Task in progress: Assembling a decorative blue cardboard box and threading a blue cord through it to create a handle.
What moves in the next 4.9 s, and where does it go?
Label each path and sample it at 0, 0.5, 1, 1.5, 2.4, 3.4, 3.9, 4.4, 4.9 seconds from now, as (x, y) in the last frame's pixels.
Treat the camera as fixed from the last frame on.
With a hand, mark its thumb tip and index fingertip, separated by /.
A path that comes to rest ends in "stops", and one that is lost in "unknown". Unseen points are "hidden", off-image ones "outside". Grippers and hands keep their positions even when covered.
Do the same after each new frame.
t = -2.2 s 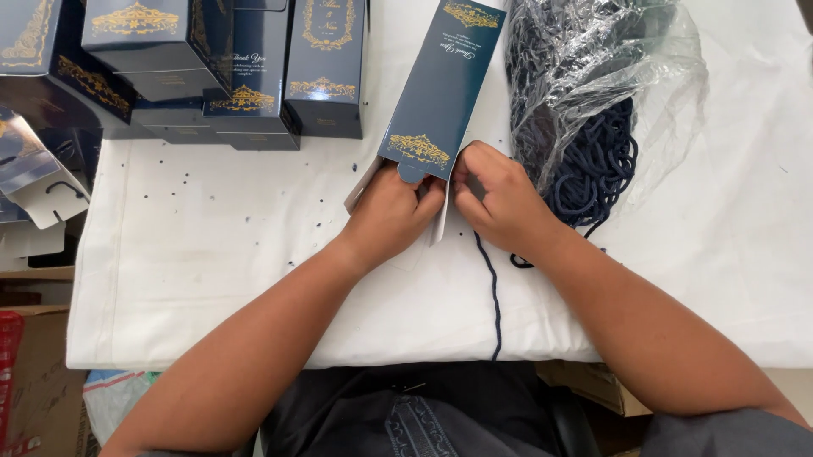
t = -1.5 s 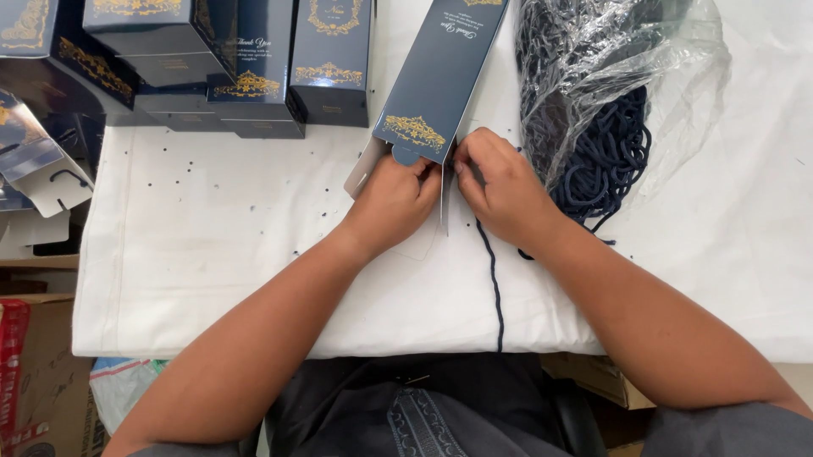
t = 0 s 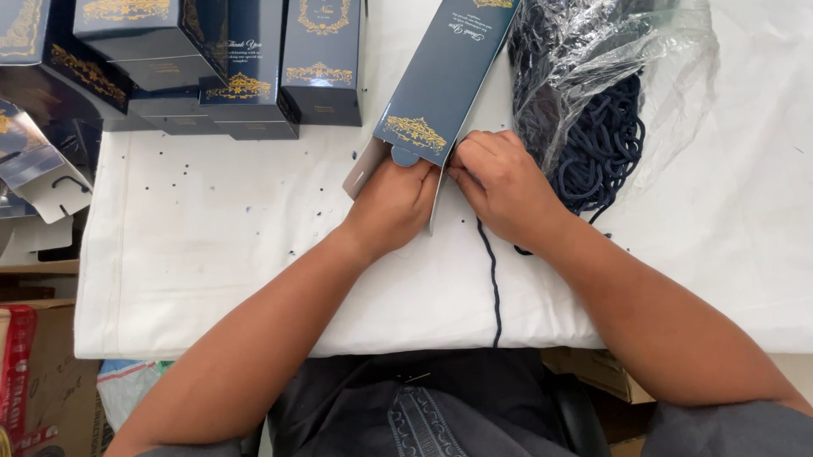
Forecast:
blue cardboard box with gold ornament: (445, 79) (446, 79) (448, 79) (446, 78) (447, 81) (454, 82) (434, 92) stops
navy blue cord: (493, 260) (492, 258) (491, 255) (489, 252) (491, 258) (438, 175) (423, 177) (413, 144) (412, 163)
left hand: (440, 164)/(445, 170) (437, 166)/(436, 173) (436, 162)/(441, 176) (434, 164)/(434, 175) (428, 162)/(442, 153) (381, 196)/(353, 224) (400, 178)/(420, 163) (348, 126)/(357, 111) (395, 171)/(395, 133)
right hand: (449, 169)/(462, 175) (455, 165)/(457, 172) (452, 166)/(451, 170) (449, 166)/(452, 173) (417, 216)/(410, 127) (429, 211)/(417, 126) (412, 240)/(435, 131) (409, 162)/(414, 153) (411, 158)/(426, 173)

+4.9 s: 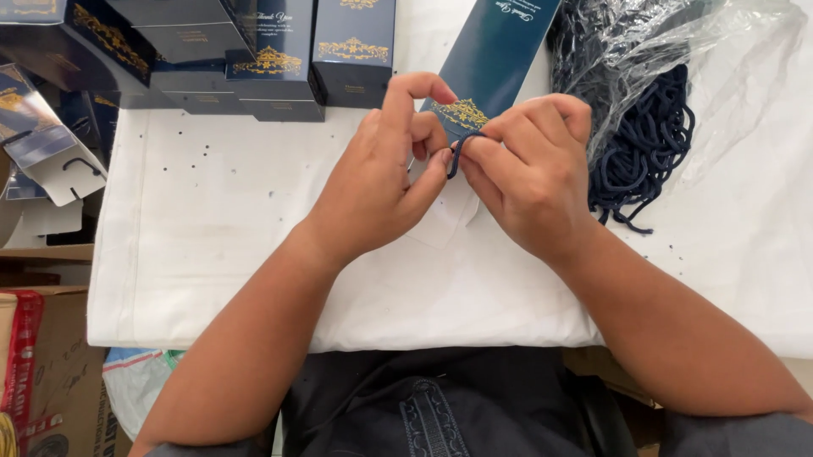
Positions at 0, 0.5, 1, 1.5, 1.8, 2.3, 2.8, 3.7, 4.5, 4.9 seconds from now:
navy blue cord: (462, 143) (473, 146) (475, 136) (488, 144) (489, 147) (488, 153) (471, 151) (479, 158) stops
left hand: (444, 152)/(449, 109) (466, 160)/(459, 132) (453, 143)/(451, 150) (461, 138)/(467, 112) (461, 148)/(468, 115) (469, 159)/(475, 115) (462, 160)/(459, 122) (463, 149)/(453, 166) (466, 142)/(459, 140) (469, 149)/(463, 162)
right hand: (462, 139)/(474, 156) (484, 156)/(485, 162) (473, 149)/(484, 158) (484, 140)/(489, 138) (479, 147)/(508, 148) (478, 148)/(496, 149) (484, 145)/(468, 143) (475, 167)/(483, 149) (484, 149)/(483, 149) (484, 154)/(480, 147)

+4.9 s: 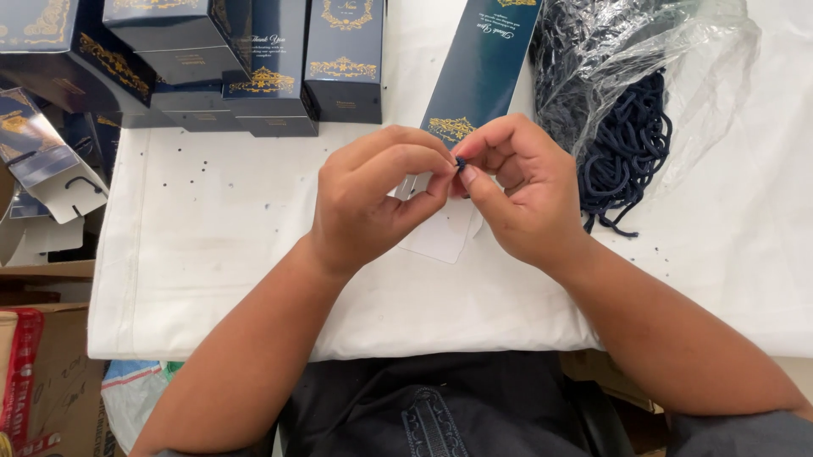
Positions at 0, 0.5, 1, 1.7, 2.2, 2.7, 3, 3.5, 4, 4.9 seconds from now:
navy blue cord: (462, 166) (466, 159) (462, 160) (463, 160) (481, 169) (488, 169) (488, 174) (487, 179) (480, 189) (476, 184)
left hand: (450, 161)/(444, 173) (445, 151)/(441, 148) (443, 154)/(436, 153) (448, 156)/(443, 130) (438, 153)/(401, 136) (423, 139)/(432, 119) (455, 181)/(424, 174) (441, 164)/(420, 181) (427, 164)/(414, 186) (456, 180)/(442, 174)
right hand: (467, 165)/(462, 158) (469, 163)/(471, 159) (471, 158)/(471, 162) (472, 156)/(471, 160) (462, 158)/(468, 165) (472, 157)/(470, 162) (468, 162)/(466, 165) (463, 166)/(464, 171) (456, 180)/(461, 181) (457, 174)/(456, 176)

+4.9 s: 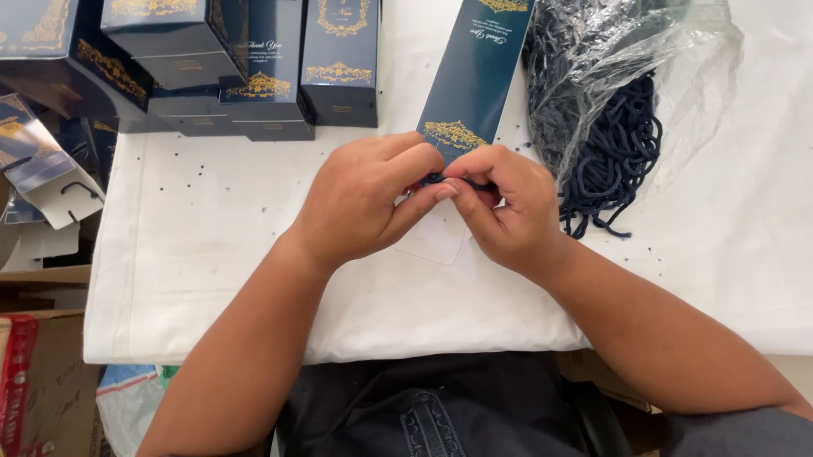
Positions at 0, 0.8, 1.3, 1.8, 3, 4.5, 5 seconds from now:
navy blue cord: (470, 184) (466, 186) (459, 177) (452, 181) (511, 164) (486, 167) (484, 158)
left hand: (449, 180)/(437, 175) (422, 170)/(407, 194) (448, 227)/(403, 219) (426, 179)/(436, 111) (431, 145)/(426, 126) (405, 133)/(456, 170) (430, 150)/(442, 134)
right hand: (451, 175)/(450, 177) (444, 177)/(441, 179) (476, 216)/(465, 136) (482, 206)/(510, 181) (515, 114)/(497, 108) (458, 154)/(457, 140) (520, 111)/(480, 98)

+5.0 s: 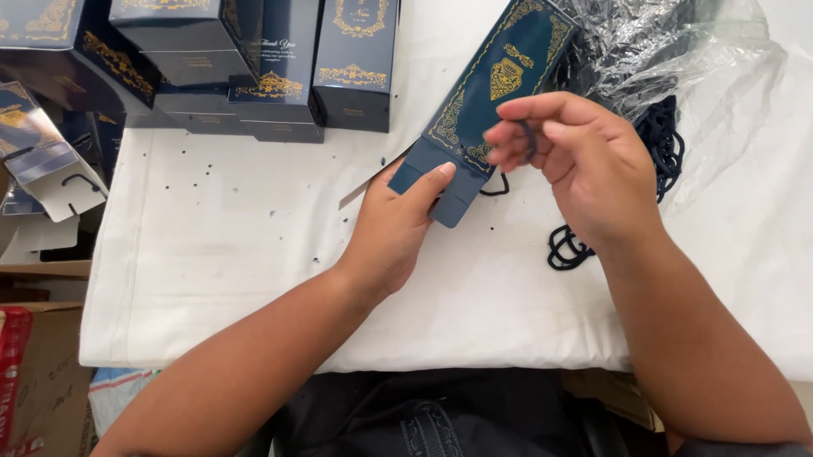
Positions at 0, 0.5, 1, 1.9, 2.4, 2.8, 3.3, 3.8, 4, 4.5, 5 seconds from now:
navy blue cord: (504, 175) (504, 180) (494, 193) (519, 166) (486, 182) (489, 186) (486, 184) (490, 190) (493, 187) (488, 175) (487, 190)
left hand: (448, 164)/(459, 146) (456, 179)/(462, 151) (453, 178)/(461, 155) (432, 208)/(431, 215) (434, 174)/(444, 159) (429, 167)/(438, 152) (368, 175)/(375, 166) (370, 184)/(377, 174) (372, 188)/(379, 178) stops
right hand: (545, 128)/(503, 113) (508, 137)/(493, 144) (489, 151)/(482, 139) (502, 148)/(500, 153) (488, 161)/(492, 160) (493, 164)/(493, 171) (500, 153)/(479, 160) (494, 159)/(494, 167) (496, 160)/(494, 166) (492, 159)/(490, 162) (490, 164)/(491, 172)

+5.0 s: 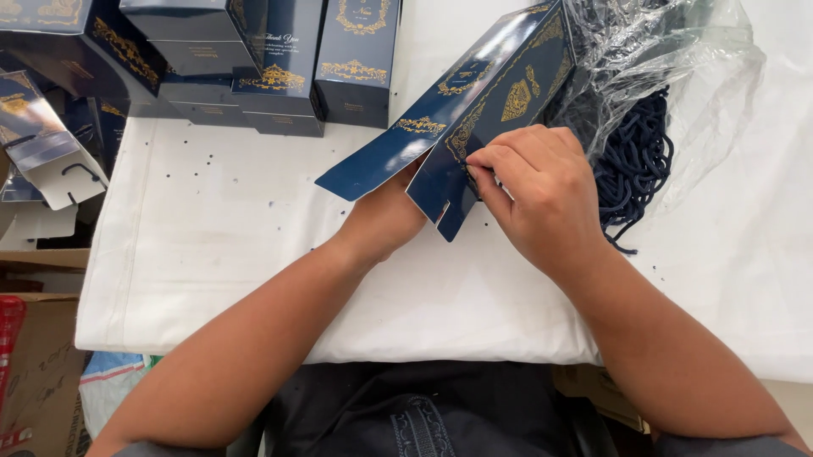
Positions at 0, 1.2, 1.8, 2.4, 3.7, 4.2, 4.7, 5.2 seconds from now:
blue cardboard box with gold ornament: (475, 104) (475, 98) (476, 97) (470, 99) (465, 96) (465, 97) (459, 96) (456, 90)
navy blue cord: (473, 182) (475, 182) (488, 177) (487, 177) (465, 187) (458, 185) (459, 184) (455, 177)
left hand: (370, 185)/(377, 176) (393, 189)/(400, 179) (395, 191)/(400, 180) (433, 173)/(440, 157) (432, 177)/(440, 166) (412, 182)/(423, 181) (453, 171)/(449, 181) (446, 164)/(442, 167)

